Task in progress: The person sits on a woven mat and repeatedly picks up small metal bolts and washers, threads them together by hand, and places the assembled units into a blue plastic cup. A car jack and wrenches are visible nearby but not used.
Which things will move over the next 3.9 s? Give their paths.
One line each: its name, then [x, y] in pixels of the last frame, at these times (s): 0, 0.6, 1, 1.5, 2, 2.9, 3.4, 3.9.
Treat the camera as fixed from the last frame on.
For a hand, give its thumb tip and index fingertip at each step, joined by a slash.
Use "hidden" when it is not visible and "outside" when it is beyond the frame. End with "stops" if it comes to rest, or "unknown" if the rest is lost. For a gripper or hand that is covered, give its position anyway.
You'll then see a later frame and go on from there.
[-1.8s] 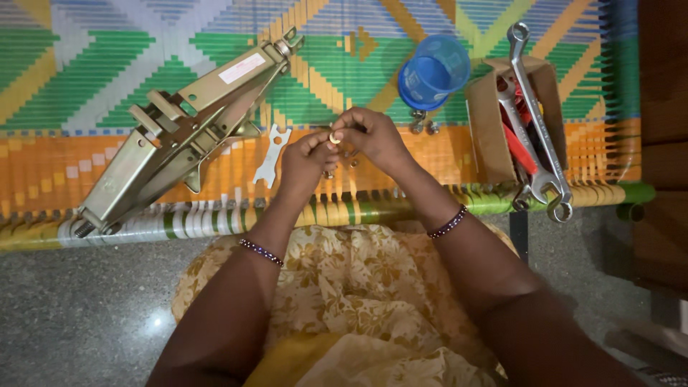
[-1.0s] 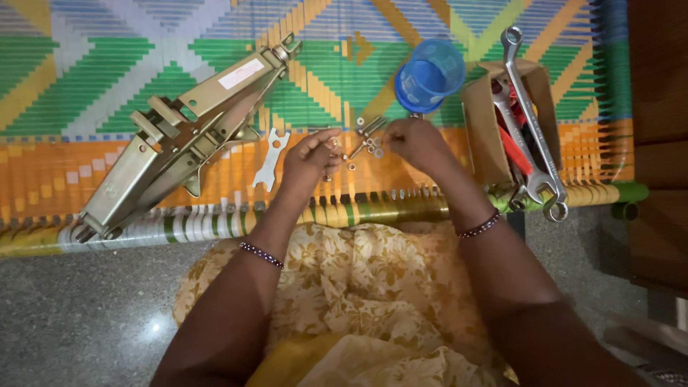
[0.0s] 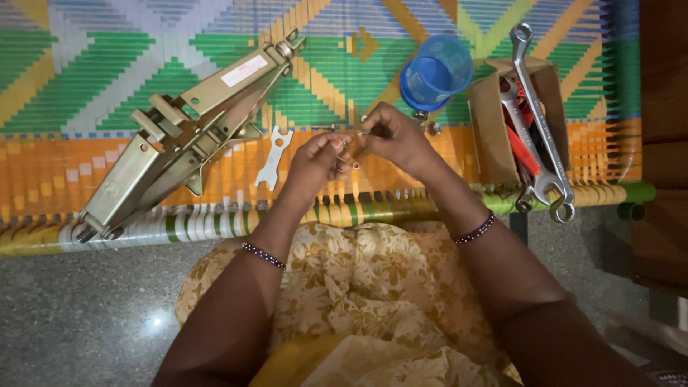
short steel bolt: [355, 137] [353, 144] [354, 145] [351, 150] [344, 152] [343, 138] [342, 132] [341, 138]
left hand: [338, 140]/[349, 140] [345, 147]/[349, 140] [345, 149]/[348, 141] [342, 151]/[346, 145] [341, 158]/[348, 150] [329, 136]/[336, 129] [324, 131]/[328, 136] [322, 141]/[329, 136]
right hand: [363, 140]/[368, 129] [357, 150]/[359, 140] [359, 152]/[360, 141] [357, 155]/[356, 143] [354, 147]/[362, 157] [353, 141]/[347, 131] [351, 140]/[352, 130] [348, 142]/[347, 134]

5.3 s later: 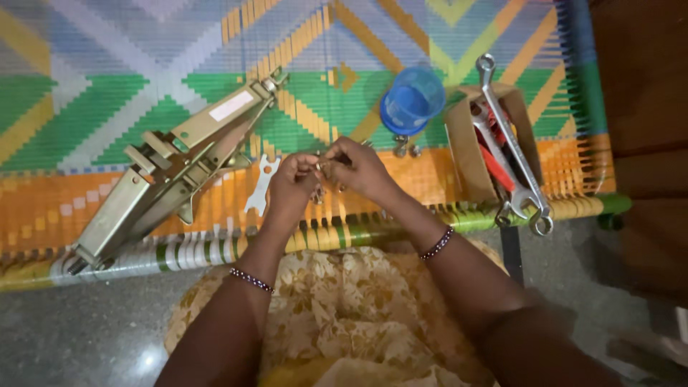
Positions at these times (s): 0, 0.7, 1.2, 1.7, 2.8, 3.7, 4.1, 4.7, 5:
left hand: [318, 172]/[316, 163] [311, 168]/[312, 162] [310, 165]/[314, 164] [305, 165]/[309, 166] [312, 172]/[314, 165] [307, 169]/[312, 164] [311, 166]/[313, 165] [289, 159]/[291, 154] [299, 174]/[298, 171]
right hand: [330, 165]/[331, 159] [326, 170]/[326, 161] [326, 170]/[324, 162] [326, 170]/[328, 164] [324, 173]/[324, 164] [325, 166]/[326, 162] [325, 172]/[323, 164] [406, 158]/[408, 156] [398, 143]/[398, 139]

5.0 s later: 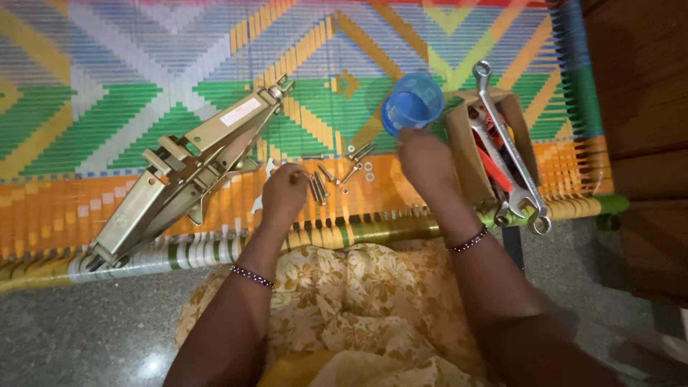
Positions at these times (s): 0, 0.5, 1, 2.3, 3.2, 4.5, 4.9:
left hand: [305, 176]/[304, 174] [315, 188]/[311, 159] [299, 173]/[299, 158] [306, 176]/[310, 154] [304, 178]/[318, 162] [322, 185]/[315, 160] [309, 178]/[307, 164]
right hand: [402, 146]/[402, 142] [359, 159]/[353, 151] [360, 162]/[355, 159] [345, 175]/[348, 168] [365, 157]/[363, 155] [356, 169]/[360, 161] [354, 165]/[356, 159]

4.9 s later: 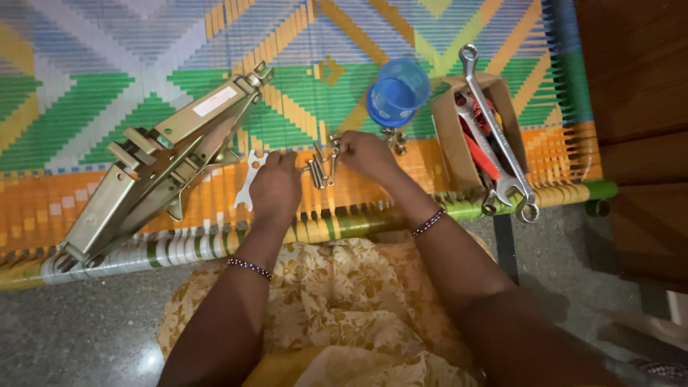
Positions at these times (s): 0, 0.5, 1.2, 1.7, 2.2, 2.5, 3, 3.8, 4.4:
long steel bolt: [332, 164] [332, 164] [332, 164] [332, 164] [333, 156] [325, 151] [323, 155] [321, 155] [318, 157]
flat silver washer: hidden hidden hidden [296, 151] [309, 155] stops
left hand: [296, 171]/[294, 157] [317, 164]/[318, 154] [293, 154]/[297, 153] [292, 153]/[294, 148] [294, 151]/[294, 149] [312, 160]/[313, 154] [312, 159]/[315, 151] [311, 162]/[319, 146] [318, 165]/[322, 150]
right hand: [343, 157]/[344, 150] [324, 161]/[327, 160] [354, 149]/[358, 143] [336, 161]/[328, 148] [341, 155]/[340, 145] [330, 153]/[332, 144] [331, 152]/[333, 147] [327, 153]/[328, 151] [329, 150]/[327, 147]

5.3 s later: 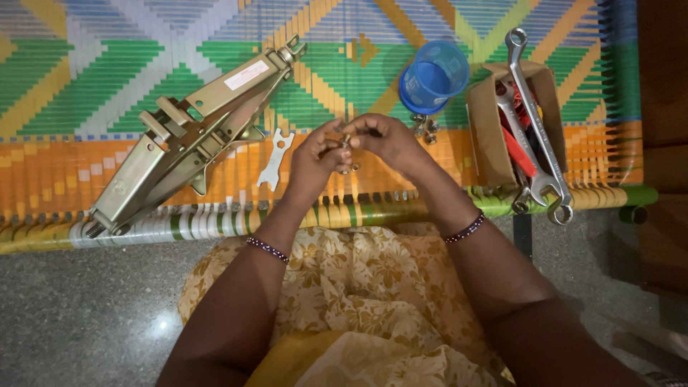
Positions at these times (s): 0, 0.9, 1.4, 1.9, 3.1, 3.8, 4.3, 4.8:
thin dark bolt: hidden hidden hidden [321, 128] [318, 118] [345, 134] [345, 137] [339, 138]
small hex nut: hidden hidden hidden [363, 123] [383, 120] [359, 131] [360, 132] hidden
left hand: [346, 152]/[339, 120] [332, 137]/[341, 119] [336, 145]/[348, 140] [302, 133]/[307, 123] [304, 124]/[307, 118] [328, 137]/[333, 134] [330, 139]/[333, 137] [322, 136]/[330, 134]
right hand: [351, 140]/[348, 134] [342, 149]/[342, 146] [351, 143]/[350, 135] [377, 132]/[373, 123] [387, 119]/[381, 114] [349, 143]/[344, 123] [343, 145]/[342, 132] [353, 137]/[351, 124]

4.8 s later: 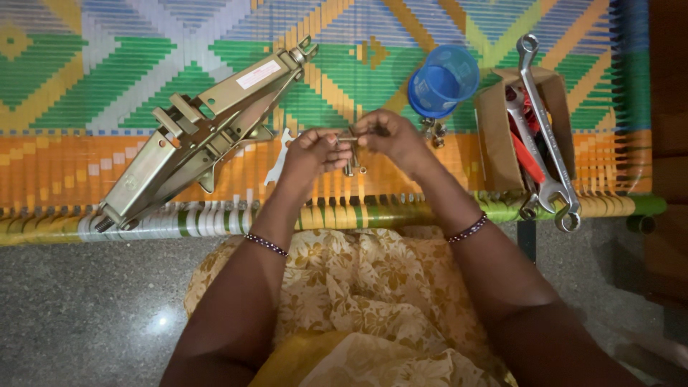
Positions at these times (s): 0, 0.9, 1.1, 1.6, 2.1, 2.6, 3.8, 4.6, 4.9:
thin dark bolt: [347, 139] [331, 139] hidden hidden hidden hidden hidden hidden hidden
steel hex bolt: [329, 150] [329, 150] [329, 150] [333, 153] [341, 151] [356, 144] [343, 144] [345, 146] [349, 147]
left hand: [330, 136]/[337, 135] [321, 134]/[323, 129] [308, 135]/[315, 133] [317, 163]/[319, 160] [331, 158]/[332, 156] [344, 152]/[346, 143] [337, 148]/[343, 146] [340, 147]/[348, 146] [346, 148]/[356, 149]
right hand: [361, 139]/[359, 126] [353, 143]/[349, 129] [359, 138]/[358, 127] [354, 150]/[351, 138] [353, 147]/[351, 133] [356, 151]/[351, 142] [377, 134]/[376, 124] [349, 137]/[342, 128] [358, 141]/[350, 134]

